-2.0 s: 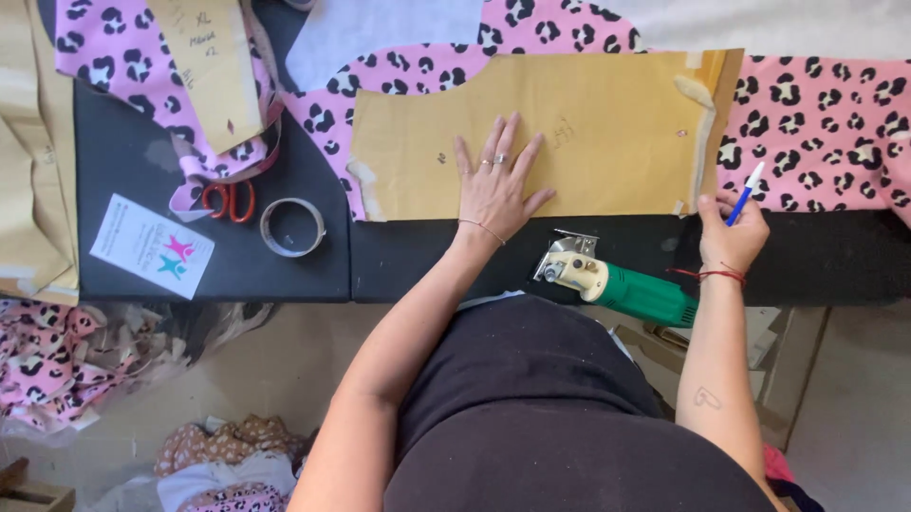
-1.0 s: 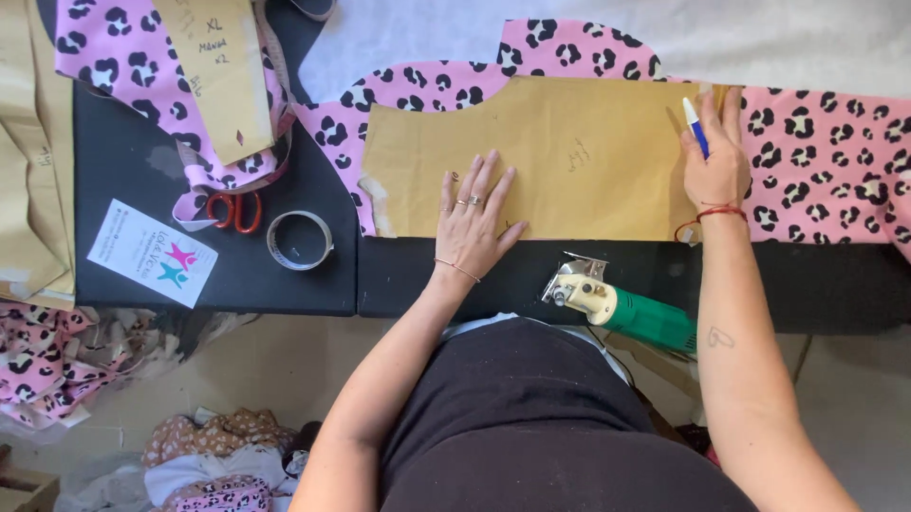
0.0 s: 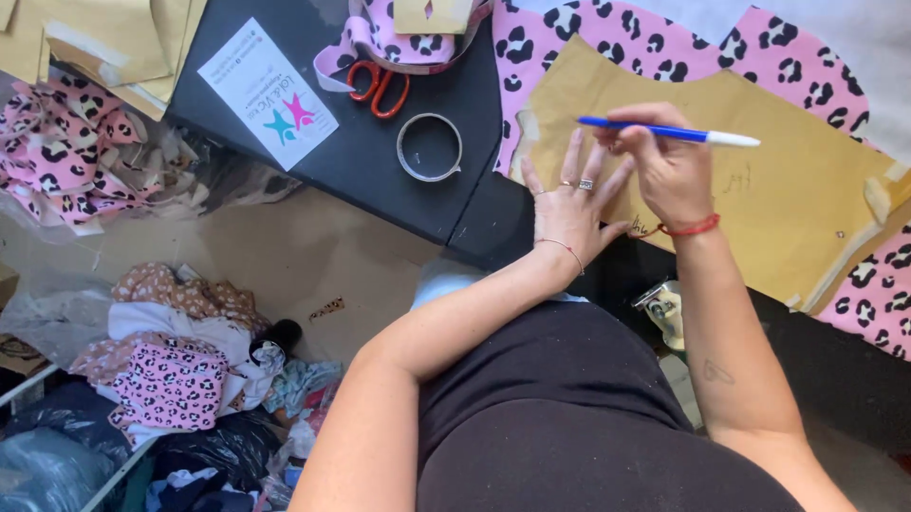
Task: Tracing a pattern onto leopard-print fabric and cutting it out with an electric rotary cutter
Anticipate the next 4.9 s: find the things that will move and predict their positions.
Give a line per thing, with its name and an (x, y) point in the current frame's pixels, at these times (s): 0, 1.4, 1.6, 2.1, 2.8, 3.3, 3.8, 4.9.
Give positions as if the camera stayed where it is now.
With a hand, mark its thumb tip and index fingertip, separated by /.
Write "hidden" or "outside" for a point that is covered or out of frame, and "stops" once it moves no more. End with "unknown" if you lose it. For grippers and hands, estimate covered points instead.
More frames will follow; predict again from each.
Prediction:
blue and white pen: (666, 132) (551, 122) (554, 114) (574, 73) (652, 68) (813, 77) outside outside
left hand: (629, 227)/(632, 158) (625, 222)/(613, 181) (617, 220)/(609, 181) (617, 221)/(616, 174) (619, 225)/(627, 158) (620, 227)/(632, 157) (625, 226)/(635, 157) (817, 225)/(889, 200)
right hand: (638, 122)/(622, 113) (510, 151)/(509, 141) (516, 143)/(515, 134) (528, 90)/(528, 83) (616, 52)/(611, 45) (770, 60)/(760, 59) (902, 141)/(896, 136) outside

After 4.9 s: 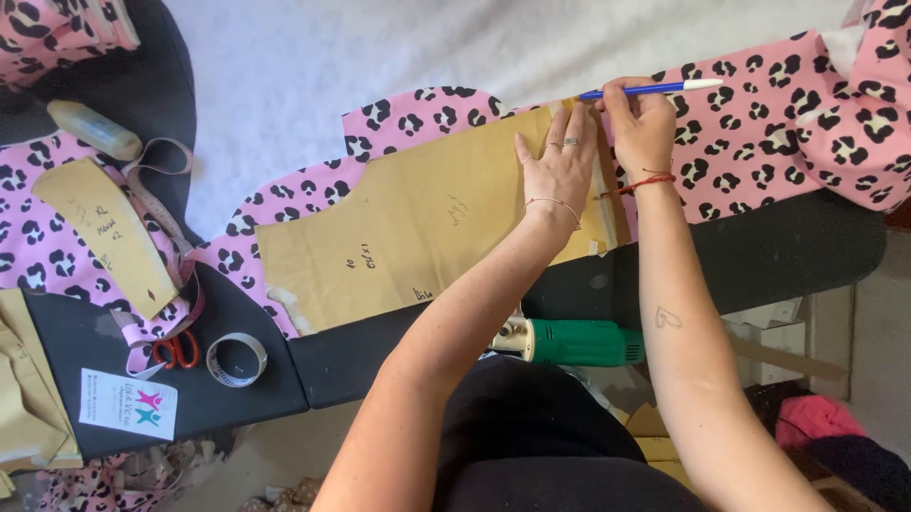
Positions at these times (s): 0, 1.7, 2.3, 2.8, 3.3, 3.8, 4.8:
blue and white pen: (649, 90) (527, 206) (528, 188) (519, 200) (510, 215) (484, 225) (681, 250)
small brown paper sleeve pattern: (107, 232) (92, 229) outside stops
small pink leopard-print fabric piece: (50, 249) (38, 262) (5, 333) outside stops
pink measuring tape: (164, 220) (164, 220) (164, 220) (147, 247) (70, 298) (170, 254) (323, 258)
left hand: (566, 175)/(592, 120) (166, 282)/(126, 271) (62, 328)/(54, 319) (123, 217)/(124, 210) (97, 271)/(93, 269) (181, 308)/(168, 303) (610, 232)/(597, 231)
right hand: (611, 87)/(604, 92) (545, 224)/(537, 207) (546, 219)/(538, 215) unknown

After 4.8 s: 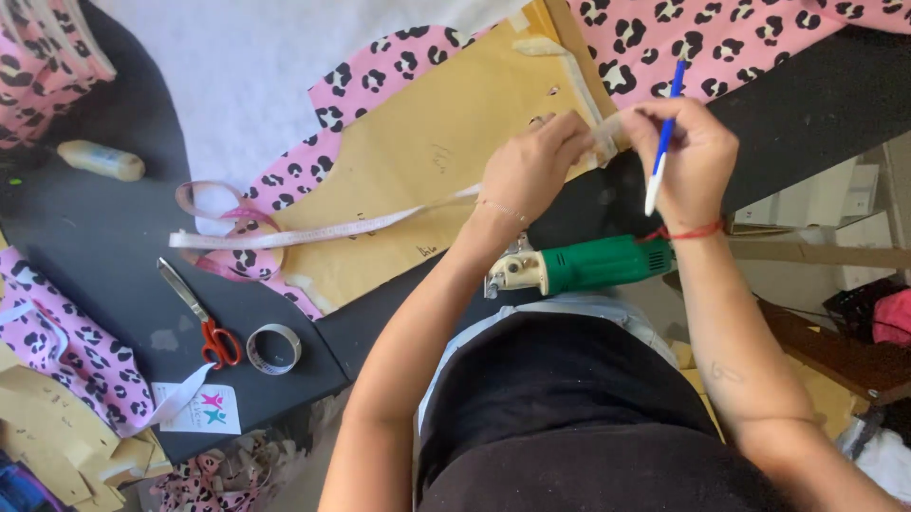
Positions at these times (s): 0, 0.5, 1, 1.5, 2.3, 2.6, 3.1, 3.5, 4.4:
large brown paper pattern: (434, 164) (434, 164) (434, 164) (434, 164) (448, 158) (459, 162) (481, 151) (482, 142) (482, 142)
blue and white pen: (665, 137) (660, 87) (657, 89) (689, 114) (672, 138) (670, 130) (687, 123) (731, 86) (674, 99)
pink measuring tape: (306, 235) (369, 203) (376, 204) (371, 208) (382, 194) stops
left hand: (587, 139)/(575, 144) (589, 102)/(588, 107) (594, 107)/(604, 100) (576, 126)/(620, 91) (589, 155)/(591, 130) (600, 176)/(587, 71) (605, 169)/(617, 64) (631, 122)/(598, 74) (628, 134)/(599, 16)
right hand: (620, 114)/(630, 111) (629, 85)/(638, 73) (632, 85)/(636, 73) (660, 86)/(665, 83) (638, 121)/(652, 112) (638, 122)/(663, 118) (657, 113)/(682, 114) (676, 85)/(722, 46) (654, 71)/(658, 72)

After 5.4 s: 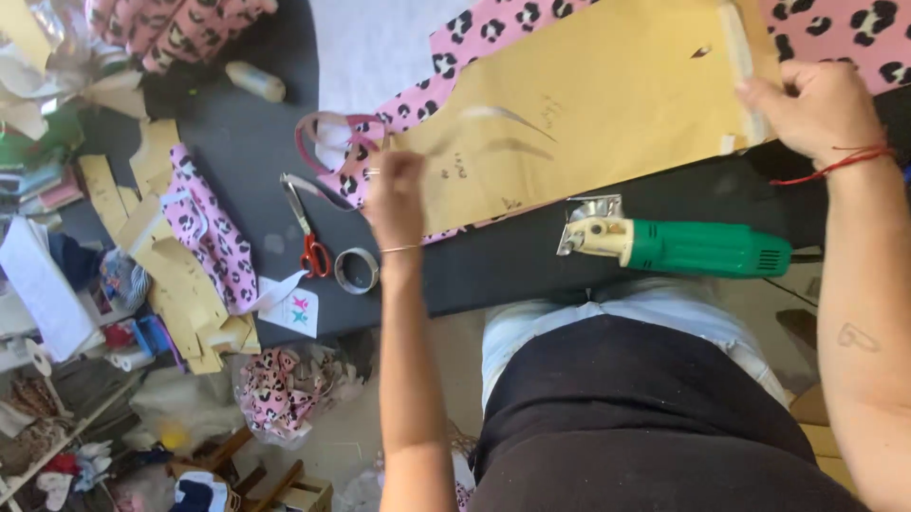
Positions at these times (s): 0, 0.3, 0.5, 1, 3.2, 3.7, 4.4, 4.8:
large brown paper pattern: (584, 114) (690, 264) (767, 371) outside hidden hidden hidden hidden
pink measuring tape: (356, 149) (268, 166) (281, 201) (310, 173) (307, 190) stops
green electric rotary cutter: (675, 245) (675, 245) (675, 245) (675, 245) (702, 245) outside (879, 199) (872, 137)
left hand: (415, 170)/(417, 167) (65, 234)/(65, 243) (114, 243)/(108, 237) (375, 213)/(372, 175) unknown

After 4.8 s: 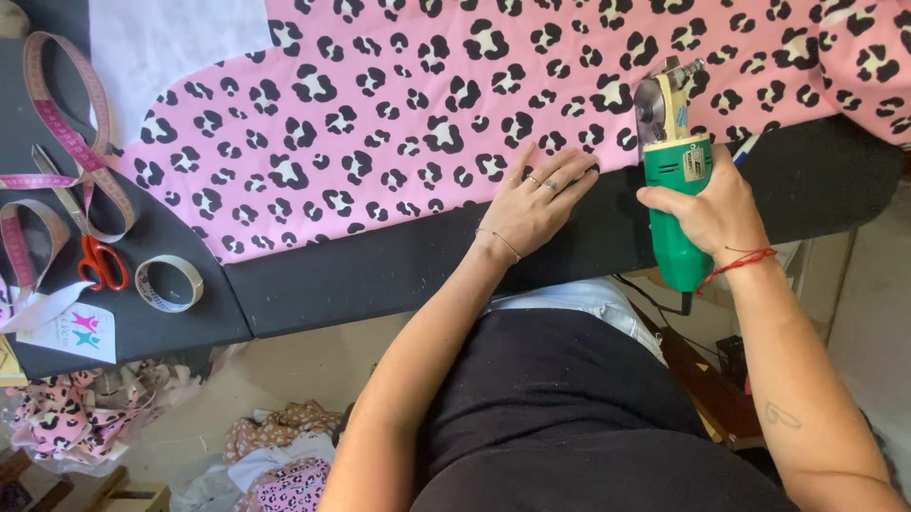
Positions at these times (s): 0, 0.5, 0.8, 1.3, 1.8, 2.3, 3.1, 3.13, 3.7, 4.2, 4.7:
green electric rotary cutter: (676, 182) (678, 90) (687, 48) outside outside outside outside outside outside outside (371, 3)
left hand: (570, 194)/(598, 173) (567, 190)/(590, 165) (571, 175)/(579, 149) (510, 85)/(522, 43) (499, 93)/(526, 54) (505, 91)/(530, 56) (293, 202)/(269, 181) (288, 206)/(267, 186) (274, 226)/(255, 201) stops
right hand: (645, 193)/(682, 158) (630, 97)/(667, 71) (631, 61)/(658, 21) (742, 15)/outside outside outside (457, 27)/outside (450, 29)/outside outside outside (337, 61)/(301, 19)

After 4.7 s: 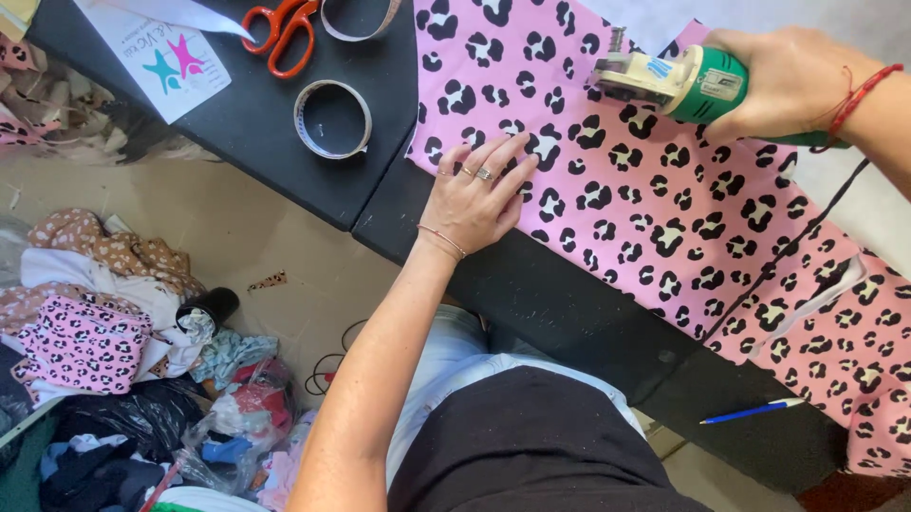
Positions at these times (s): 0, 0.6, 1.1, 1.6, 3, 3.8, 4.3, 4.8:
pink measuring tape: (359, 23) (359, 23) (359, 23) outside outside stops
green electric rotary cutter: (700, 85) (611, 61) (580, 30) (574, 31) (405, 257) (429, 225) (459, 185) (417, 182)
left hand: (520, 188)/(531, 159) (519, 185)/(536, 158) (499, 146)/(508, 131) outside (398, 121)/(412, 117) (398, 115)/(418, 91) (420, 6)/(432, 11) (415, 2)/(428, 8)
right hand: (709, 135)/(704, 69) (603, 112)/(623, 47) (565, 85)/(591, 29) (562, 82)/(581, 41) (363, 248)/(421, 262) (388, 219)/(446, 226) (418, 200)/(477, 178) (383, 155)/(439, 188)

